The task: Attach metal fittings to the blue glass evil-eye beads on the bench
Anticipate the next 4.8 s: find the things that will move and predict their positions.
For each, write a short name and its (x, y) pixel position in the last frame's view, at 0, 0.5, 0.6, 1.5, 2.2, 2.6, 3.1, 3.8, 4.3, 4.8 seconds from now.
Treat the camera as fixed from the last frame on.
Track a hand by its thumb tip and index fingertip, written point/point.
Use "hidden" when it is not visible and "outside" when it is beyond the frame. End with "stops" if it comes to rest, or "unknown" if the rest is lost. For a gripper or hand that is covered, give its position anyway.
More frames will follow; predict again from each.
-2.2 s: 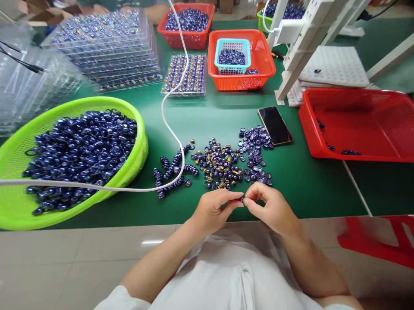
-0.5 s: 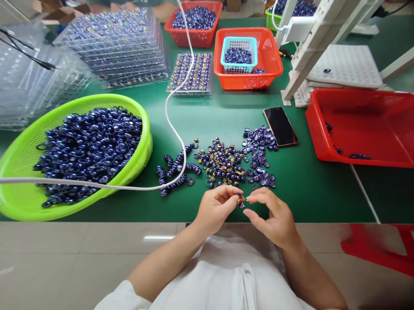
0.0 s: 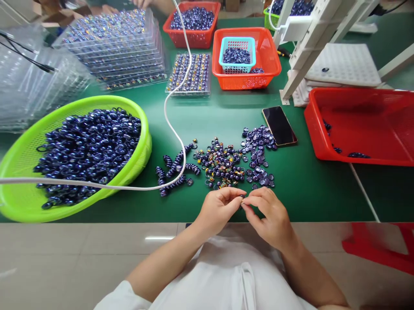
blue bead with metal ring fitting: (243, 202) (245, 199) (245, 199) (241, 206) (244, 207) (243, 207) (246, 208) (244, 208) (235, 197) (239, 201)
left hand: (244, 200)/(246, 196) (245, 203)/(250, 196) (245, 202)/(249, 197) (244, 200)/(245, 196) (243, 206)/(247, 200) (240, 205)/(247, 200) (241, 206)/(246, 202) (242, 205)/(244, 204) (236, 193)/(237, 191) (240, 196)/(239, 192)
right hand: (249, 205)/(243, 204) (249, 198)/(250, 201) (248, 198)/(249, 202) (250, 213)/(242, 214) (253, 207)/(246, 203) (252, 206)/(246, 202) (250, 204)/(247, 204) (263, 197)/(258, 195) (256, 194)/(251, 193) (248, 201)/(244, 201)

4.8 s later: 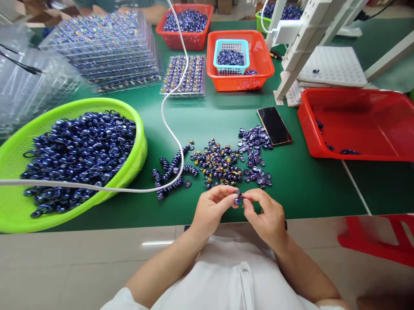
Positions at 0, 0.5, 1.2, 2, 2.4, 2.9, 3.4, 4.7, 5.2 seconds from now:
blue bead with metal ring fitting: (237, 201) (239, 200) (244, 202) (243, 202) (247, 201) (245, 209) (242, 206) (243, 208) (238, 208)
left hand: (238, 196)/(237, 192) (241, 196)/(239, 191) (238, 203)/(242, 195) (234, 203)/(245, 195) (237, 206)/(250, 196) (239, 208)/(246, 205) (237, 204)/(241, 202) (242, 201)/(239, 195) (240, 201)/(237, 201)
right hand: (247, 200)/(243, 200) (246, 199)/(242, 194) (244, 199)/(241, 190) (244, 199)/(243, 197) (247, 199)/(246, 197) (245, 207)/(238, 198) (243, 203)/(237, 196) stops

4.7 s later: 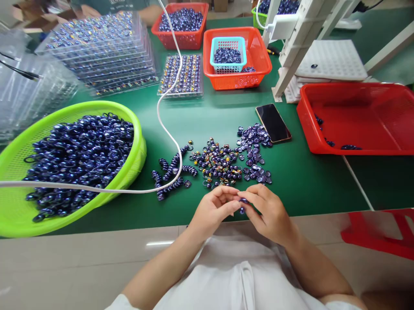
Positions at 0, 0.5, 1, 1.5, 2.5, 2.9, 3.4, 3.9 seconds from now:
gold fitting with ring and blue bead: hidden hidden hidden hidden hidden (234, 189) (240, 201) (238, 213)
left hand: (241, 200)/(239, 194) (239, 200)/(237, 200) (246, 218)/(245, 191) (246, 218)/(247, 204) (98, 168)/(77, 146) (188, 185)/(188, 172) (239, 207)/(238, 200) (238, 217)/(234, 197)
right hand: (246, 205)/(237, 195) (243, 206)/(235, 193) (241, 210)/(236, 205) (241, 214)/(238, 213) (242, 178)/(241, 176) (241, 189)/(237, 190) (247, 199)/(244, 199) (237, 217)/(228, 208)

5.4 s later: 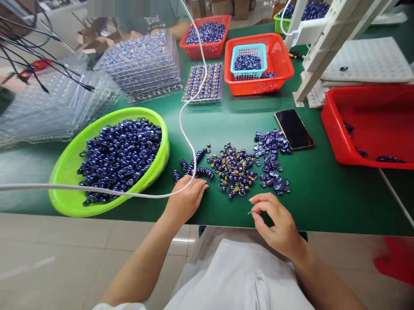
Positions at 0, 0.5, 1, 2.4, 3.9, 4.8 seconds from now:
gold fitting with ring and blue bead: (250, 212) (252, 213) (250, 214) (240, 219) (249, 212) (255, 208)
blue domed bead shell: hidden hidden (209, 183) (208, 190) (246, 192) (254, 206)
left hand: (206, 187)/(208, 185) (204, 185)/(206, 181) (206, 184)/(209, 180) (206, 185)/(209, 182) (250, 197)/(250, 189) (254, 211)/(263, 203)
right hand: (258, 213)/(256, 215) (259, 214)/(257, 216) (257, 214)/(255, 216) (248, 219)/(246, 222) (257, 214)/(253, 215) (259, 206)/(260, 209)

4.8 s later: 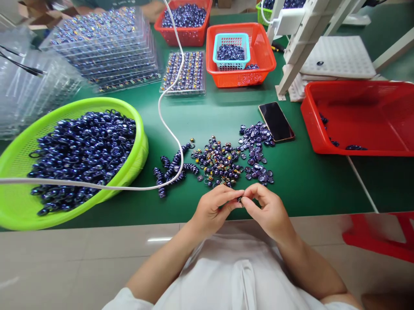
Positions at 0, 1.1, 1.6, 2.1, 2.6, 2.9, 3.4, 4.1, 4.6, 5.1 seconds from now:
gold fitting with ring and blue bead: (240, 201) (238, 200) (237, 201) (239, 201) (237, 204) (232, 202) (235, 208) (238, 204) (238, 205) (243, 203)
left hand: (239, 203)/(248, 195) (237, 195)/(235, 194) (236, 196)/(235, 196) (236, 196)/(243, 193) (240, 198)/(242, 197) (236, 193)/(236, 192) (238, 196)/(239, 195) (237, 201)/(241, 197) stops
right hand: (244, 198)/(245, 201) (245, 200)/(242, 194) (242, 205)/(241, 203) (245, 199)/(241, 199) (243, 198)/(242, 199) (246, 206)/(240, 202) (245, 210)/(236, 208) (246, 205)/(240, 198) (247, 205)/(241, 197) (248, 200)/(243, 196)

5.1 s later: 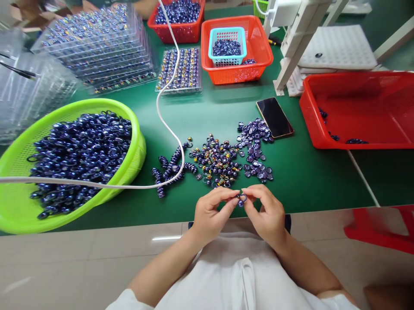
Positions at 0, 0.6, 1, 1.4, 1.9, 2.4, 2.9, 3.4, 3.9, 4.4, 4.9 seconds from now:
gold fitting with ring and blue bead: (241, 201) (241, 204) (240, 202) (230, 197) (230, 195) (234, 198) (242, 198) (238, 203) (240, 196) (241, 204) (240, 203)
left hand: (237, 201)/(241, 195) (238, 203)/(242, 201) (236, 200)/(238, 197) (229, 193)/(232, 190) (231, 192)/(232, 188) (236, 194)/(234, 189) (236, 200)/(240, 191) (233, 201)/(242, 198) (241, 203)/(242, 193) (240, 199)/(238, 200) (248, 214)/(250, 194)
right hand: (247, 198)/(242, 194) (246, 199)/(241, 200) (250, 185)/(246, 185) (248, 178)/(244, 178) (245, 194)/(238, 189) (241, 196)/(240, 193) (242, 194)/(241, 191) (238, 199)/(236, 194) (247, 194)/(241, 190) (244, 200)/(238, 191) (243, 206)/(237, 203)

